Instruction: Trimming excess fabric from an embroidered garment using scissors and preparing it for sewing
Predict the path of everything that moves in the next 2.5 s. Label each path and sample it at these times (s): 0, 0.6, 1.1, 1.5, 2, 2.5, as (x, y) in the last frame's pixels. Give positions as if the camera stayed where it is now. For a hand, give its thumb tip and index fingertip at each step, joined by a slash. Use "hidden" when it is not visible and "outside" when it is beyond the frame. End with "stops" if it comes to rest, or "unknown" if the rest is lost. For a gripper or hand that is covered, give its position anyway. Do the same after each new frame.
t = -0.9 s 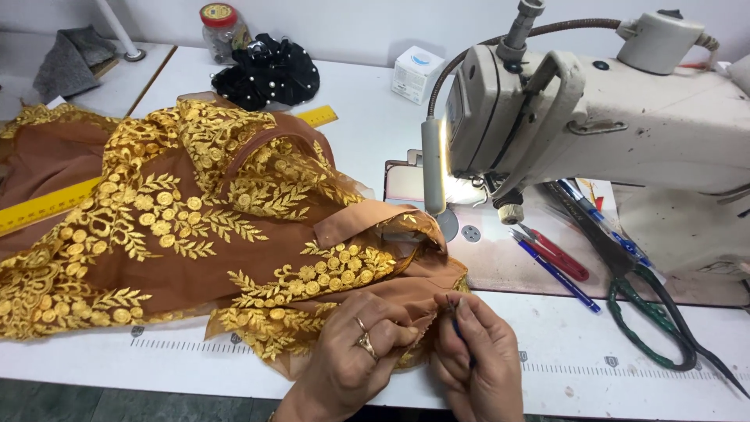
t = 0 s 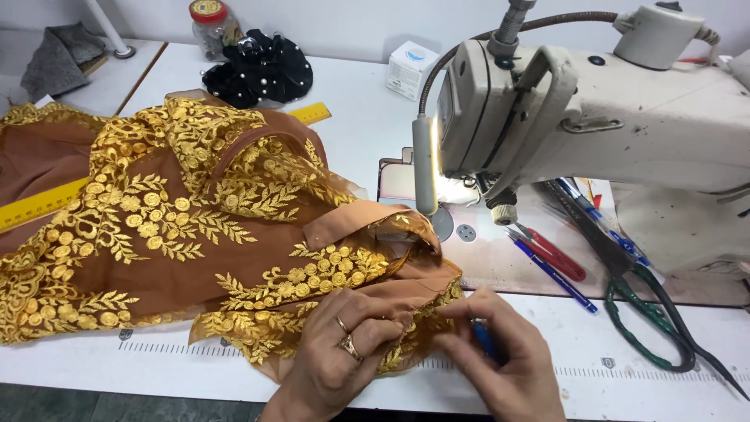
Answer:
blue-handled seam ripper: (483, 338) (472, 351) (463, 362) (455, 372) (511, 336) (426, 323)
left hand: (399, 328)/(400, 327) (396, 334)/(397, 335) (401, 337)/(393, 338) (405, 333)/(402, 335) (396, 316)/(393, 291) (389, 317)/(384, 280)
right hand: (439, 339)/(439, 315) (415, 352)/(416, 342) (433, 360)/(428, 347) (427, 356)/(430, 360) (481, 319)/(481, 318) (396, 314)/(383, 294)

